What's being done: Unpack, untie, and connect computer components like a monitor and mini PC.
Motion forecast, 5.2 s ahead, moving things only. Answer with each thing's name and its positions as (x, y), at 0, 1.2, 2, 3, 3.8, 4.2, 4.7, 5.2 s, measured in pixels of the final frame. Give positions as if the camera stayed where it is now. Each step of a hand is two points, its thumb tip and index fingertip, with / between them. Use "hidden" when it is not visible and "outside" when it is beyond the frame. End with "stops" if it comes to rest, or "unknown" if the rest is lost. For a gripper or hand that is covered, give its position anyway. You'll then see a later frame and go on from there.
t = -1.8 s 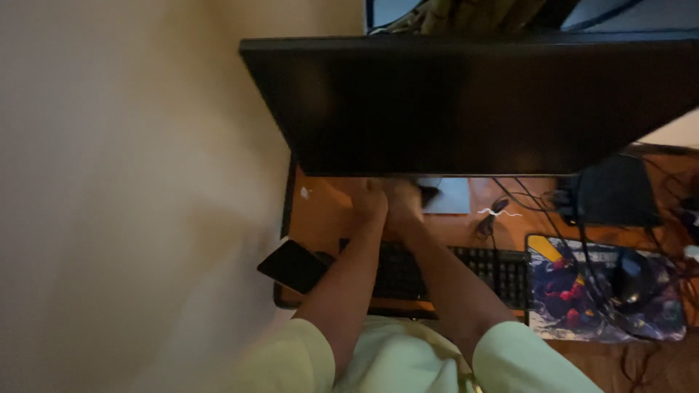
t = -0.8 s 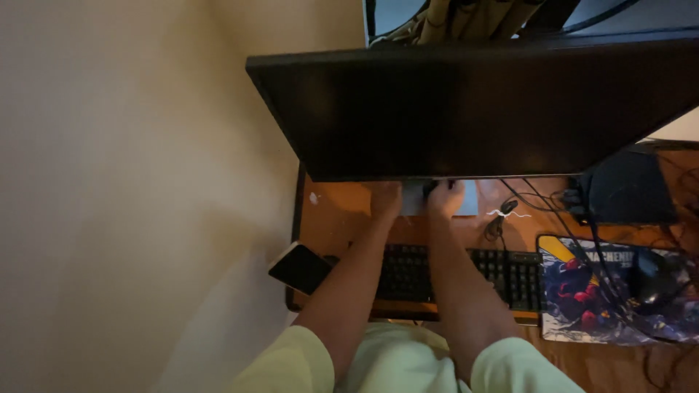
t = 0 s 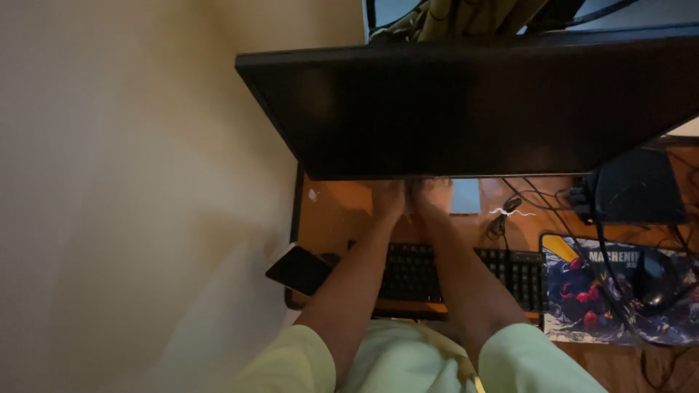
black cleaning cloth: (415, 187) (376, 187) (310, 206) hidden (325, 187) (326, 203) (328, 221) (315, 242)
phone on a round-base stand: (299, 270) (299, 270) (299, 270) (299, 270) (301, 270) (285, 220) (283, 181) (308, 163)
left hand: (401, 175)/(396, 171) (374, 198)/(362, 191) (343, 239)/(329, 223) (356, 209)/(334, 198) (308, 271)/(284, 264) (287, 226)/(275, 224) (290, 187)/(281, 177) (310, 176)/(304, 151)
right hand: (417, 181)/(422, 180) (381, 215)/(374, 186) (322, 241)/(312, 225) (341, 217)/(325, 204) (331, 225)/(313, 209) (326, 239)/(308, 214) (329, 238)/(327, 223) (320, 268)/(312, 273)

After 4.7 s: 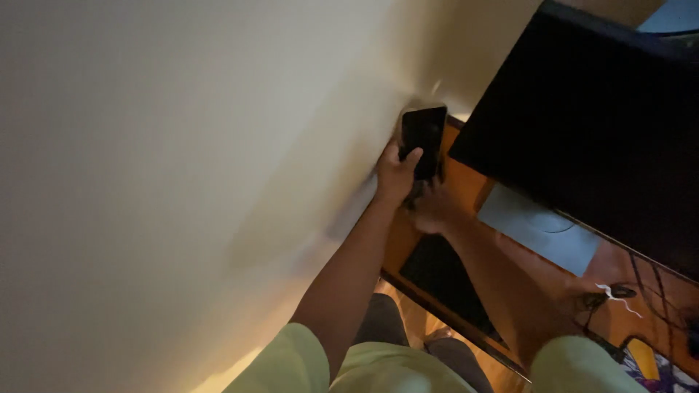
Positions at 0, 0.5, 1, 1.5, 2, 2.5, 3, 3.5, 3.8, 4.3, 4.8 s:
black cleaning cloth: (419, 194) (404, 209) (418, 200) (431, 193) (402, 231) (510, 240) (553, 276) (613, 306) outside outside (622, 27)
phone on a round-base stand: (423, 140) (450, 134) (445, 121) (451, 155) stops
left hand: (421, 148)/(416, 133) (437, 145)/(442, 117) (421, 146)/(424, 125) (369, 217)/(369, 210) (382, 215)/(383, 207) (458, 316)/(499, 279) (554, 260)/(560, 230) (621, 272)/(622, 268) outside outside (482, 30)/(504, 1)
right hand: (412, 211)/(416, 195) (397, 235)/(384, 234) (383, 213)/(385, 192) (400, 216)/(417, 190) (419, 251)/(418, 241) (528, 256)/(530, 247) (568, 281)/(568, 262) (645, 332)/(657, 325) outside outside (528, 35)/outside

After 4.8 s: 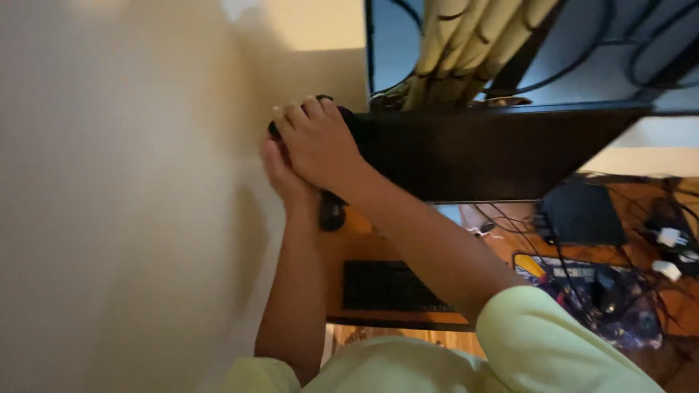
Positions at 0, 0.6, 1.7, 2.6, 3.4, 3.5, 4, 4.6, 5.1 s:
black cleaning cloth: (322, 116) (551, 108) (447, 218) (460, 207) (412, 212) (371, 217) (500, 201) (338, 210) (331, 208)
left hand: (271, 139)/(277, 121) (414, 129)/(402, 96) (480, 148)/(476, 112) (479, 150)/(479, 109) (318, 193)/(312, 180) (319, 194)/(316, 180) (319, 200)/(322, 187) (313, 200)/(325, 190) (311, 204)/(321, 198)
right hand: (286, 135)/(279, 104) (562, 119)/(560, 100) (465, 208)/(460, 208) (462, 211)/(477, 202) (417, 207)/(427, 196) (385, 215)/(395, 200) (484, 195)/(477, 189) (353, 199)/(347, 194) (342, 202)/(336, 197)

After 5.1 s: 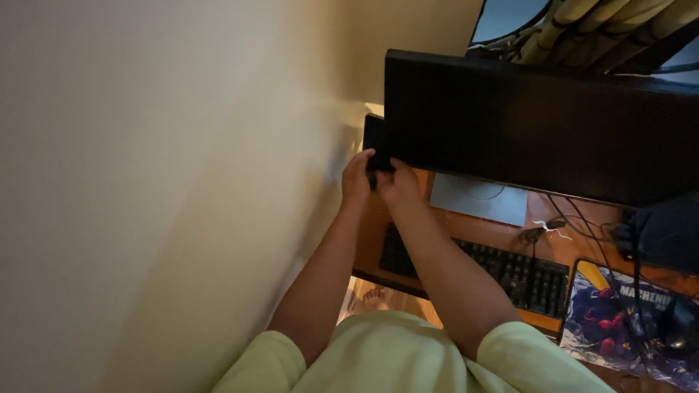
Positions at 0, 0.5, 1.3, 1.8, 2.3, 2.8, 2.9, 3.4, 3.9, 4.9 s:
black cleaning cloth: (381, 164) (383, 172) (389, 160) (382, 85) (411, 44) (694, 84) outside outside (628, 141) (561, 146)
left hand: (363, 155)/(374, 151) (371, 163)/(370, 155) (392, 158)/(384, 143) (390, 76)/(382, 59) (473, 63)/(481, 42) outside outside outside outside (629, 94)/(580, 98)
right hand: (393, 159)/(388, 152) (398, 171)/(394, 168) (405, 182)/(405, 173) (410, 151)/(410, 148) (477, 131)/(488, 123) outside outside outside (656, 131)/(607, 131) (589, 142)/(544, 146)

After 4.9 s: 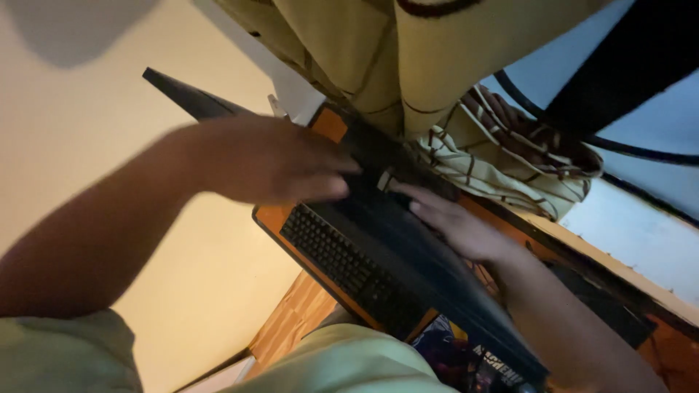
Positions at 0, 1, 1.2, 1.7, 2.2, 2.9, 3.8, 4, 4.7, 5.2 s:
black cleaning cloth: (402, 196) (352, 119) (372, 136) (318, 120) (305, 107) outside outside (622, 356) (580, 287) (620, 310)
left hand: (340, 190)/(349, 166) (283, 151)/(276, 148) (244, 110)/(235, 115) (211, 106)/(203, 102) (193, 93)/(191, 85) (382, 331)/(397, 334) (557, 381)/(562, 367) outside (531, 283)/(539, 271) (534, 262)/(543, 249)
right hand: (420, 206)/(398, 188) (342, 145)/(336, 138) (408, 174)/(372, 157) (321, 127)/(319, 123) (289, 104)/(325, 116) outside outside (597, 368)/(624, 348) (552, 295)/(563, 269) (578, 305)/(612, 289)

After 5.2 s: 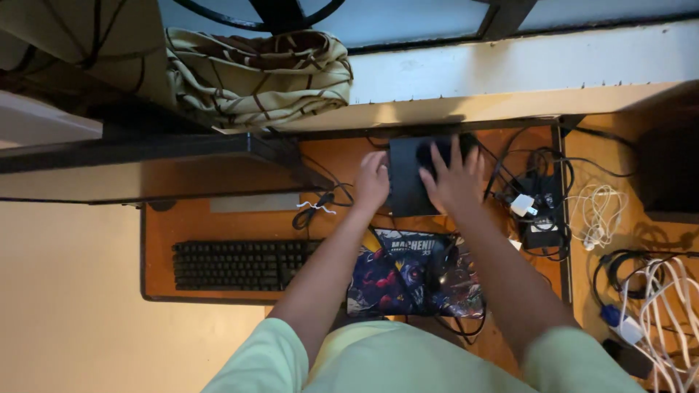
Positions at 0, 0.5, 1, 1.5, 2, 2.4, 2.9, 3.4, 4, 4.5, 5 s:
black cleaning cloth: (446, 154) (475, 168) (474, 171) (467, 155) (415, 144) (459, 167) (450, 172) (441, 176) (440, 178) stops
thick black cable: (391, 260) (391, 260) (391, 260) (391, 260) (391, 260) (391, 260) (391, 260) (391, 260) (391, 260) (395, 264) (377, 296)
left hand: (383, 166)/(383, 153) (381, 179)/(381, 171) (422, 221)/(412, 179) (418, 221)/(413, 181) (403, 208)/(400, 195) (367, 177)/(367, 169) (385, 144)/(384, 144) (372, 198)/(374, 192) (350, 230)/(350, 214) (385, 244)/(381, 227) (385, 231)/(393, 244)
right hand: (421, 171)/(434, 145) (447, 188)/(466, 159) (446, 179)/(481, 163) (438, 176)/(469, 152) (402, 170)/(400, 151) (426, 204)/(427, 180) (409, 203)/(427, 169) (412, 210)/(414, 181) (434, 205)/(430, 182) (406, 239)/(399, 230) (406, 312)/(397, 296)

